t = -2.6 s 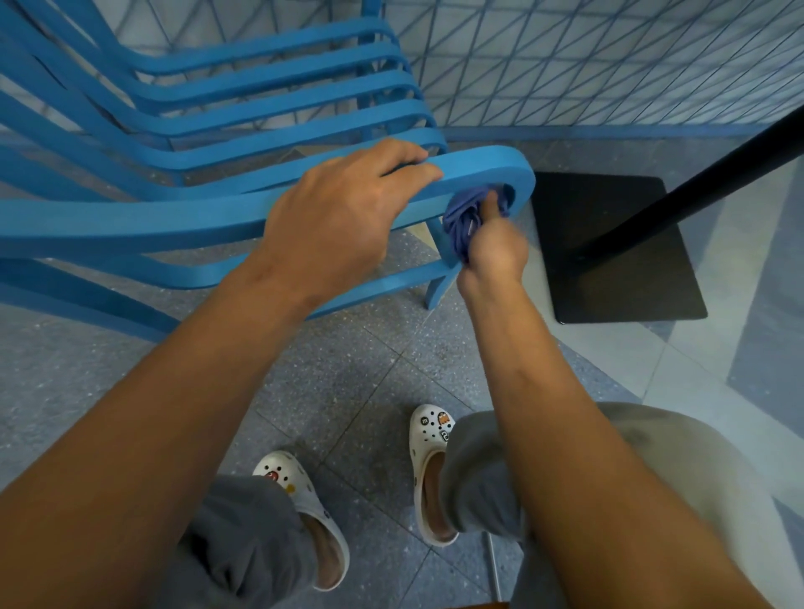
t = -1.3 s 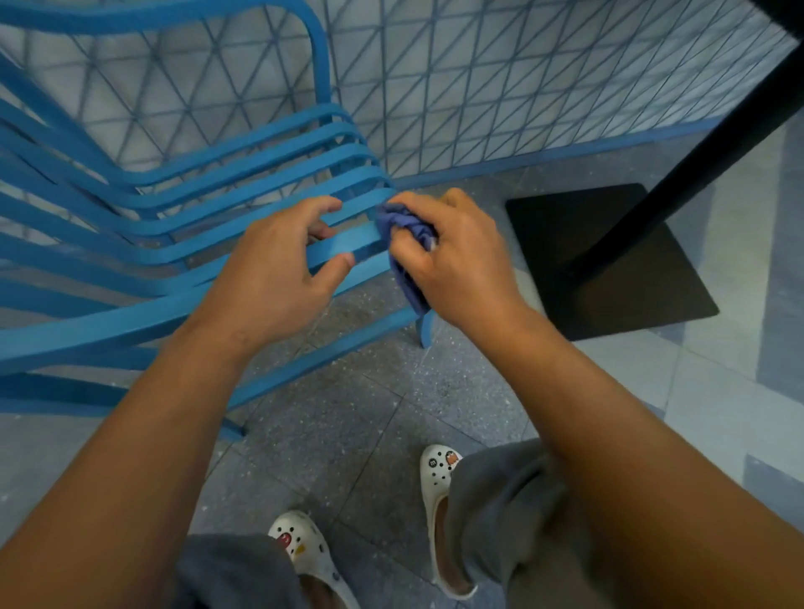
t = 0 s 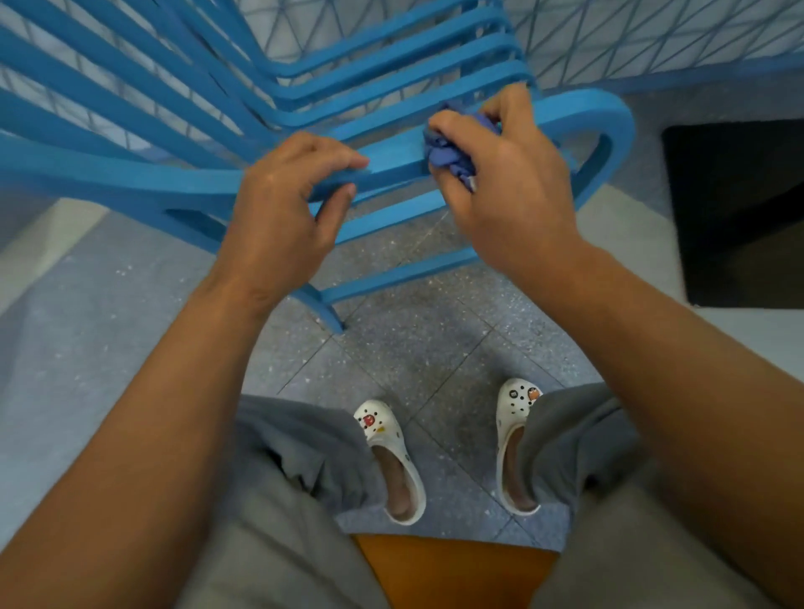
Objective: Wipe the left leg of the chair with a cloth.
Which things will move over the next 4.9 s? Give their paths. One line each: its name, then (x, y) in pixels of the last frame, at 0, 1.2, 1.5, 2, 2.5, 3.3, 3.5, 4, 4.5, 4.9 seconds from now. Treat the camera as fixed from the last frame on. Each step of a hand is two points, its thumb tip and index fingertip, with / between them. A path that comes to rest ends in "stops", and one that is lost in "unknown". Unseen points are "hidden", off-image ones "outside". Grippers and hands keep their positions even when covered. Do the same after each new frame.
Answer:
purple-blue cloth: (452, 148) hidden hidden (407, 333) (369, 337) (360, 340) (338, 323) (363, 321) (361, 314) (351, 324)

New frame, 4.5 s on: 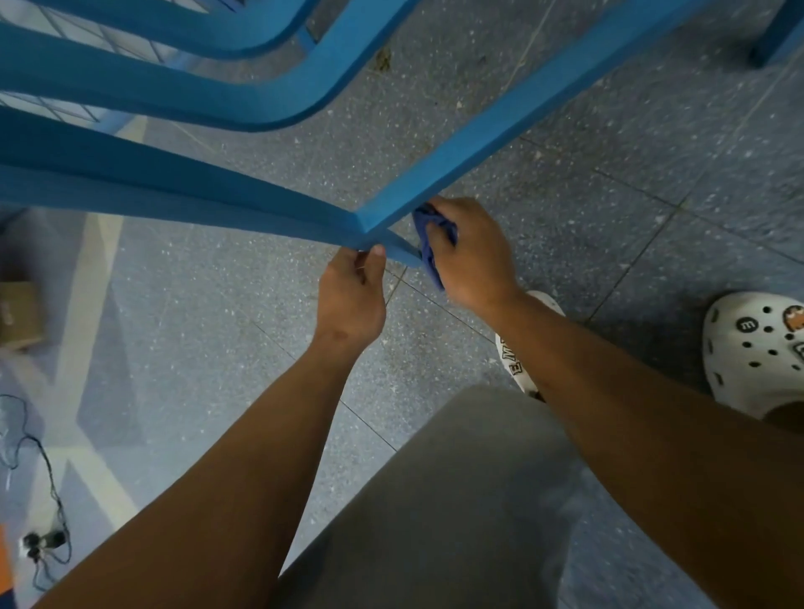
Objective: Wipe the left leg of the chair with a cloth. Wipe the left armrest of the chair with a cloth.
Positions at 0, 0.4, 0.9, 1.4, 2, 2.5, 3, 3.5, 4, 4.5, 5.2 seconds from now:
purple-blue cloth: (431, 241) (421, 258) (431, 275) (424, 254) (426, 273) (423, 262) (424, 270) (424, 270) (426, 274) (439, 271) hidden
left hand: (374, 244)/(378, 243) (375, 243)/(382, 245) (377, 243)/(381, 242) (392, 252)/(386, 254) (401, 250)/(396, 255) (388, 253)/(390, 256) (391, 253)/(391, 262) (391, 252)/(391, 263) (393, 252)/(395, 261) (420, 290)/(388, 250) outside
right hand: (433, 218)/(423, 207) (424, 252)/(414, 245) (437, 257)/(425, 247) (429, 251)/(418, 229) (430, 271)/(419, 261) (429, 256)/(416, 233) (424, 251)/(425, 252) (434, 251)/(429, 262) (428, 249)/(421, 253) (451, 254)/(434, 241) unknown

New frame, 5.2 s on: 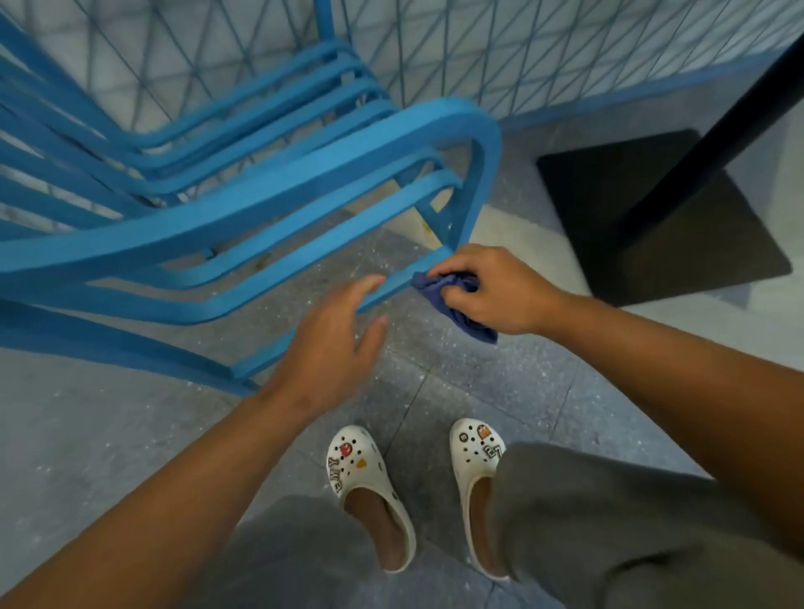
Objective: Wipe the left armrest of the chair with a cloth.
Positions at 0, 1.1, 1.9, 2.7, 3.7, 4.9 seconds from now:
purple-blue cloth: (450, 299) (454, 125) (429, 319) (429, 325) (314, 316) (169, 315)
blue slatted metal chair: (214, 195) (168, 163) (114, 183) (204, 139) (240, 136) (324, 102)
left hand: (384, 315)/(380, 275) (345, 130)/(327, 166) (270, 299)/(247, 338) (274, 259)/(117, 226) (220, 244)/(181, 235) (141, 193)/(121, 131)
right hand: (448, 289)/(427, 279) (442, 138)/(421, 81) (396, 317)/(417, 307) (385, 318)/(392, 309) (276, 284)/(299, 293) (137, 286)/(151, 250)

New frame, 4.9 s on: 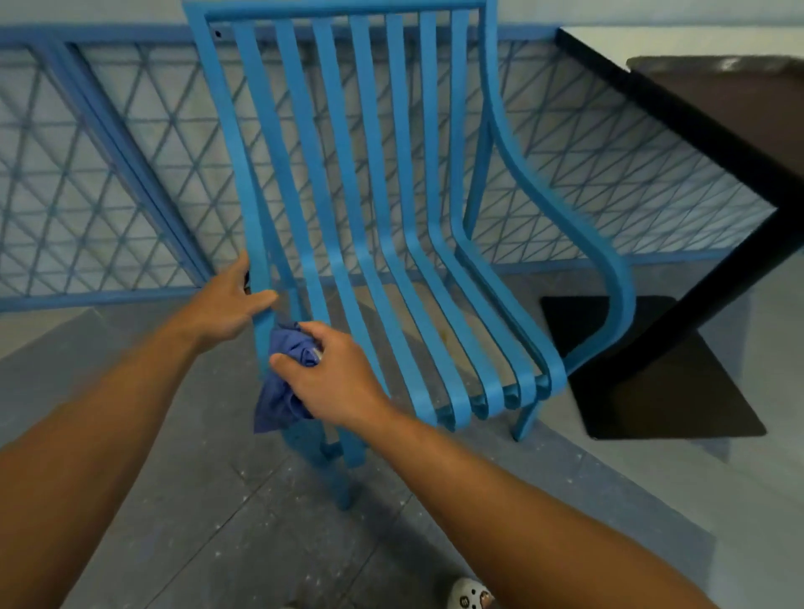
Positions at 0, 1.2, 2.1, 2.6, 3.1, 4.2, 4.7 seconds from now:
purple-blue cloth: (284, 377) (302, 418) (243, 352) (294, 383) (235, 356) (244, 399) (236, 386)
blue slatted metal chair: (400, 257) (399, 271) (390, 266) (378, 271) stops
left hand: (275, 294)/(279, 259) (282, 323)/(288, 294) (246, 271)/(254, 250) (187, 351)/(219, 344) (169, 311)/(213, 316) (187, 341)/(215, 330) (159, 339)/(218, 342)
right hand: (275, 355)/(284, 333) (288, 394)/(305, 389) (230, 338)/(244, 319) (279, 355)/(268, 347) (224, 365)/(219, 343) (236, 409)/(225, 386) (226, 397)/(216, 376)

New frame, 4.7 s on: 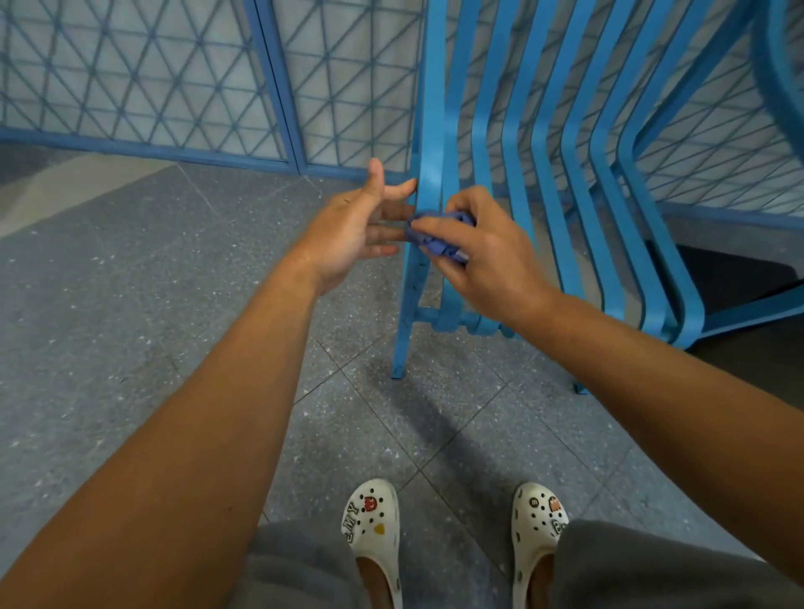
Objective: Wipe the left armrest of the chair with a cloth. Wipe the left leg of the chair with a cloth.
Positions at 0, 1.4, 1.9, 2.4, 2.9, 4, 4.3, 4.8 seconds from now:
purple-blue cloth: (440, 237) (439, 182) (436, 283) (427, 257) (430, 338) (404, 315) (397, 289) (399, 303)
left hand: (380, 161)/(416, 186) (355, 172)/(409, 205) (356, 186)/(404, 218) (362, 185)/(413, 218) (410, 323)/(418, 325) (418, 300)/(409, 289) (409, 298)/(405, 255) (414, 299)/(411, 277)
right hand: (428, 247)/(418, 223) (422, 180)/(423, 155) (431, 280)/(430, 266) (426, 266)/(428, 247) (436, 319)/(446, 318) (429, 231)/(421, 243) stops

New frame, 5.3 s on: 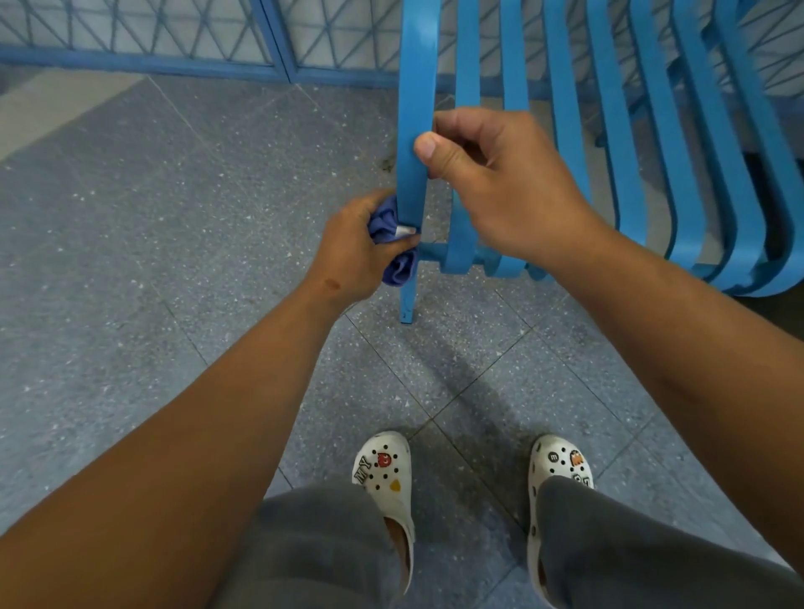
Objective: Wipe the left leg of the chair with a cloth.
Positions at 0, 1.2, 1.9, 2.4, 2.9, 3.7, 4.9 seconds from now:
purple-blue cloth: (393, 241) (392, 263) (393, 270) (391, 295) (381, 274) (389, 287) (394, 280)
left hand: (417, 238)/(413, 206) (415, 246)/(414, 226) (410, 261)/(404, 240) (402, 273)/(399, 276) (391, 255)/(371, 254) (411, 272)/(386, 260) (416, 268)/(395, 258)
right hand: (420, 137)/(423, 158) (420, 152)/(407, 154) (408, 188)/(398, 172) (410, 190)/(397, 175) (411, 189)/(398, 169) (411, 207)/(408, 184) (437, 210)/(447, 161)

